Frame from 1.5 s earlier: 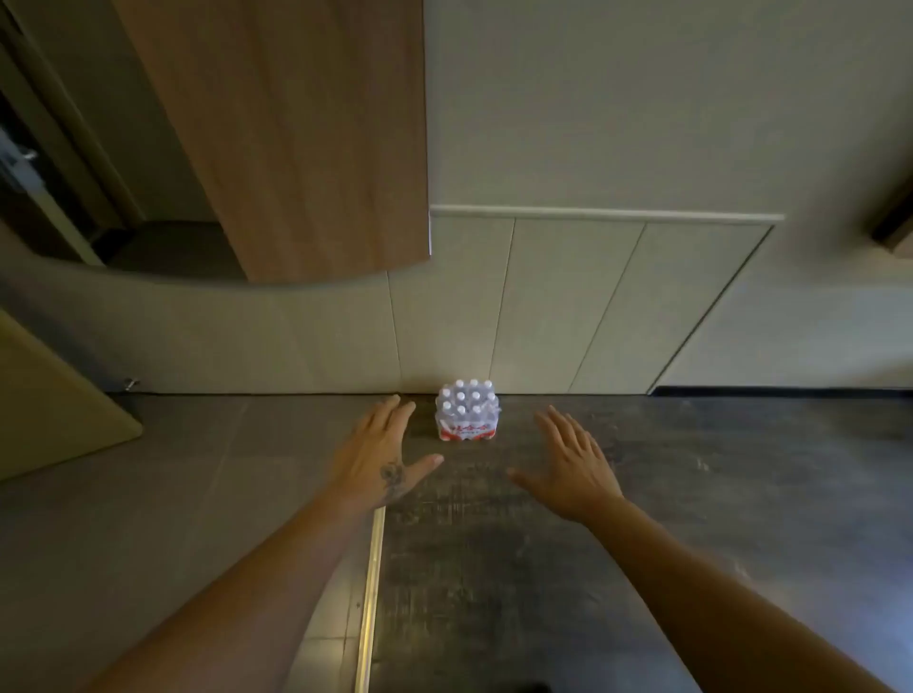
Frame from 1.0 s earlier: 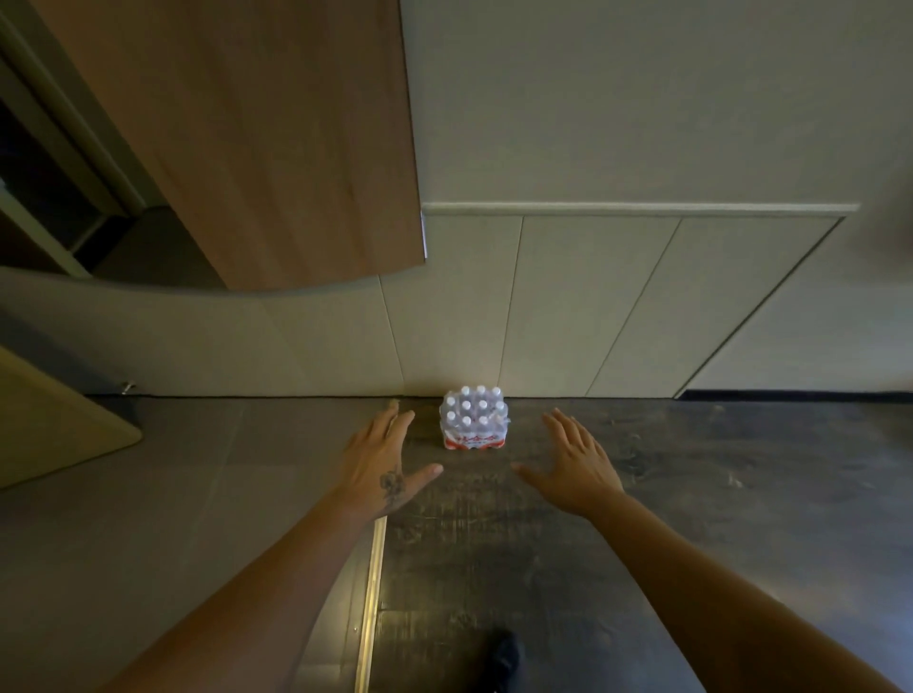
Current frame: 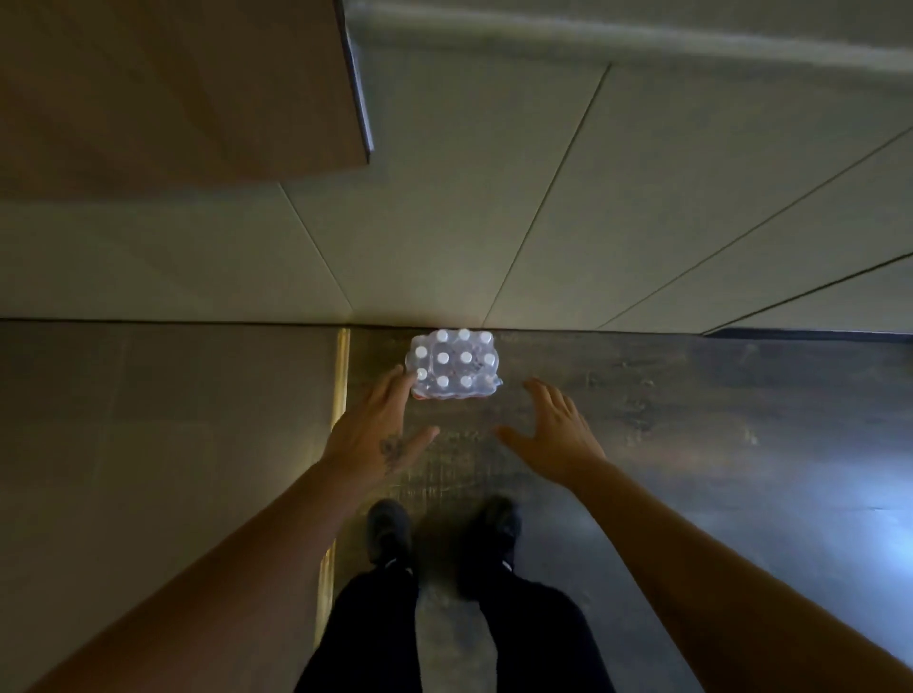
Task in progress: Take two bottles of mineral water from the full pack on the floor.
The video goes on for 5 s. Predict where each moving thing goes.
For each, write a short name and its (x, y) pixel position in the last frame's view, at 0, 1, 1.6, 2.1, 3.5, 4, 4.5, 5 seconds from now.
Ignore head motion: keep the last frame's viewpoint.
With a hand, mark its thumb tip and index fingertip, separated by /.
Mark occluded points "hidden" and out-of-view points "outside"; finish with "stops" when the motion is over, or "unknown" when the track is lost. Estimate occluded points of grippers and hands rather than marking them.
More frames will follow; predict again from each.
clear water bottle with white cap and red-white label: hidden hidden (448, 341) (436, 331) (448, 327) (452, 325) (439, 322) (435, 329)
left hand: (439, 426)/(413, 369) (453, 387)/(437, 358) (465, 362)/(441, 338) (458, 356)/(437, 334) (467, 357)/(446, 329) (469, 358)/(447, 330) (461, 358)/(446, 333) (458, 359)/(444, 333)
right hand: (494, 425)/(524, 376) (441, 361)/(440, 352) (448, 316)/(449, 306) (454, 353)/(458, 344) (467, 318)/(470, 300) (452, 337)/(465, 319) (448, 346)/(464, 324) (455, 358)/(467, 335)

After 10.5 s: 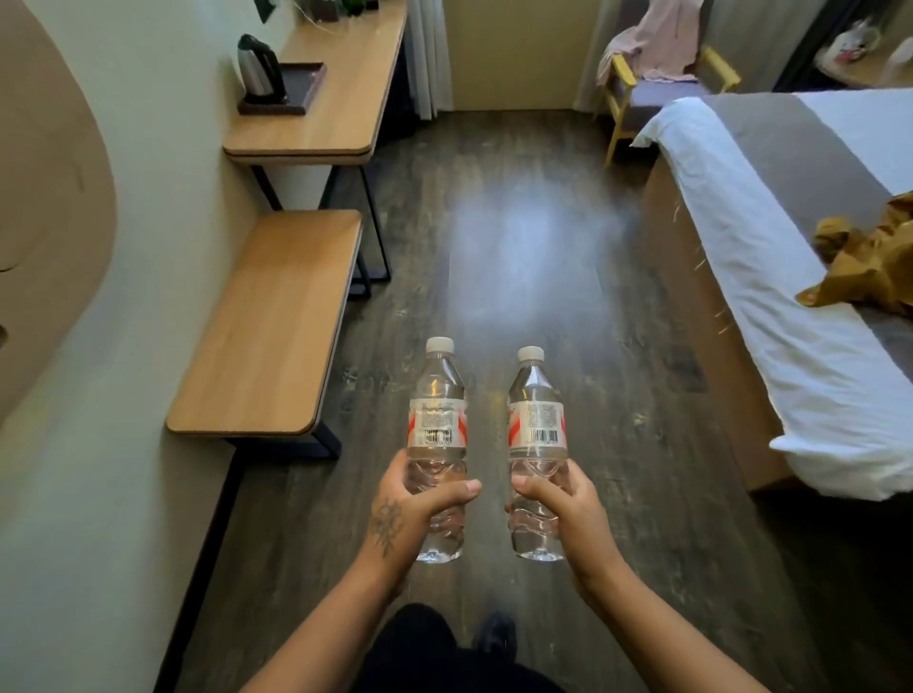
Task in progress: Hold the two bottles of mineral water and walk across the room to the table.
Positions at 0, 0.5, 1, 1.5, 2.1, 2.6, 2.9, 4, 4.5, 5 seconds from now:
clear water bottle with white cap and red-white label: (437, 447) (439, 285) (439, 180) (460, 107) (446, 56) (437, 30) (443, 13) outside outside outside
clear water bottle with white cap and red-white label: (538, 450) (515, 292) (498, 180) (510, 106) (488, 60) (477, 30) (481, 12) outside outside outside
left hand: (478, 493)/(452, 451) (465, 303)/(450, 297) (458, 187)/(448, 192) (480, 111)/(467, 119) (461, 55)/(451, 69) (450, 30)/(442, 43) (456, 12)/(448, 24) outside outside outside
right hand: (517, 487)/(519, 457) (497, 305)/(506, 306) (482, 187)/(491, 195) (499, 107)/(502, 124) (477, 59)/(483, 76) (467, 31)/(473, 43) (473, 11)/(476, 24) outside outside outside

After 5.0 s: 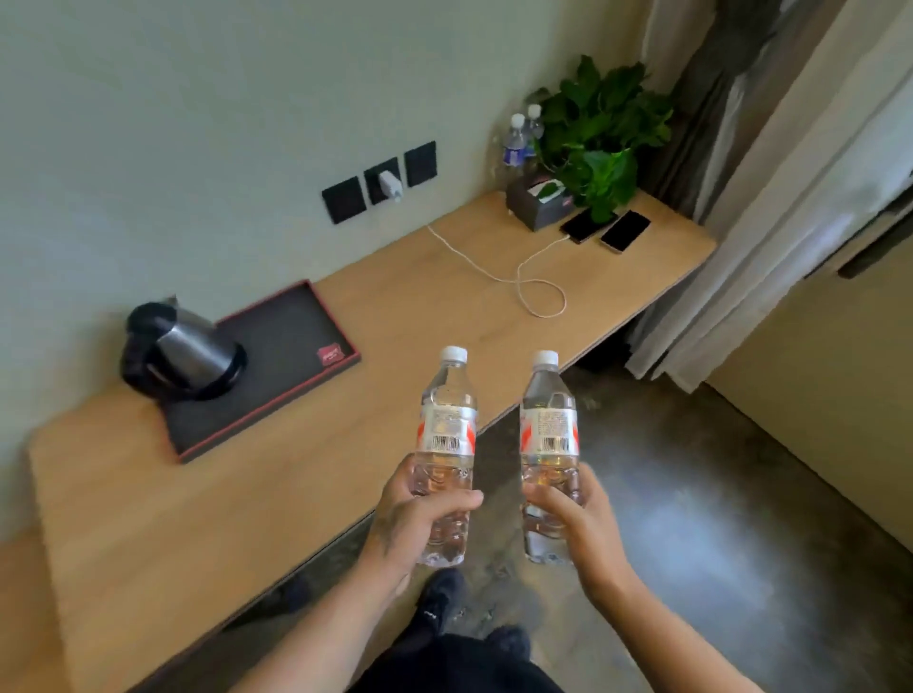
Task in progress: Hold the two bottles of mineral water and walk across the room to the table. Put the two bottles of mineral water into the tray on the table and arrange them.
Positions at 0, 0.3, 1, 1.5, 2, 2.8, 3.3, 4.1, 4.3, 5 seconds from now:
clear water bottle with white cap and red-white label: (447, 454) (333, 501) (230, 438) (222, 391) (247, 346) (257, 320) (246, 267) (265, 289) (251, 276) (237, 273)
clear water bottle with white cap and red-white label: (549, 454) (434, 454) (320, 411) (303, 365) (309, 321) (296, 301) (281, 256) (292, 270) (282, 262) (268, 260)
left hand: (479, 508)/(456, 468) (376, 539)/(353, 507) (254, 466)/(257, 447) (246, 403)/(250, 398) (285, 351)/(270, 350) (283, 327)/(270, 323) (278, 290)/(249, 270) (290, 303)/(256, 285) (273, 273)/(237, 272) (225, 251)/(220, 254)
right hand: (527, 494)/(537, 464) (420, 499)/(430, 468) (299, 449)/(321, 426) (286, 397)/(305, 383) (303, 344)/(314, 341) (289, 325)/(301, 317) (277, 285)/(269, 263) (293, 298)/(281, 278) (275, 280)/(283, 255) (260, 236)/(260, 231)

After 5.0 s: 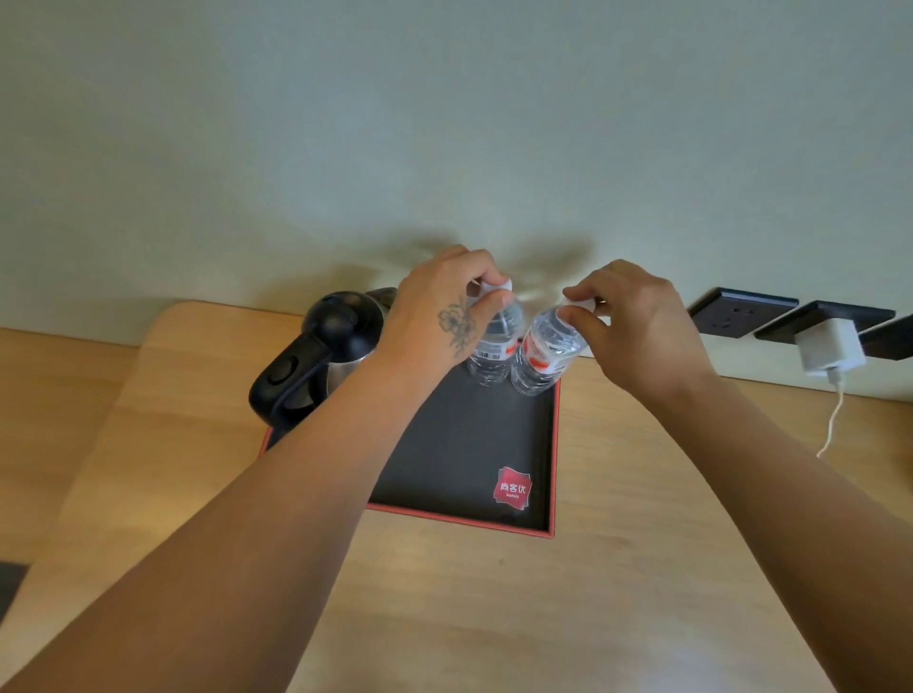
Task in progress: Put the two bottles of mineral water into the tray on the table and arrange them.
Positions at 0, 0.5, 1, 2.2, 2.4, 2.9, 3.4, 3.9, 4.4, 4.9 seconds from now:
clear water bottle with white cap and red-white label: (494, 334) (480, 335) (478, 334) (496, 339) (500, 342) (498, 348) (511, 339) stops
left hand: (505, 293)/(495, 289) (479, 290)/(472, 288) (475, 288)/(469, 287) (501, 292)/(511, 279) (501, 289)/(512, 272) (515, 330)/(515, 296) (523, 328)/(515, 306) (526, 335)/(519, 308) (525, 348)/(527, 303) (517, 348)/(519, 306)
right hand: (571, 307)/(577, 295) (580, 308)/(566, 291) (570, 313)/(566, 266) (577, 321)/(568, 299) (574, 321)/(568, 295) (571, 320)/(568, 297) (558, 320)/(566, 307) (558, 330)/(569, 302) (562, 344)/(575, 302) (558, 343)/(572, 303)

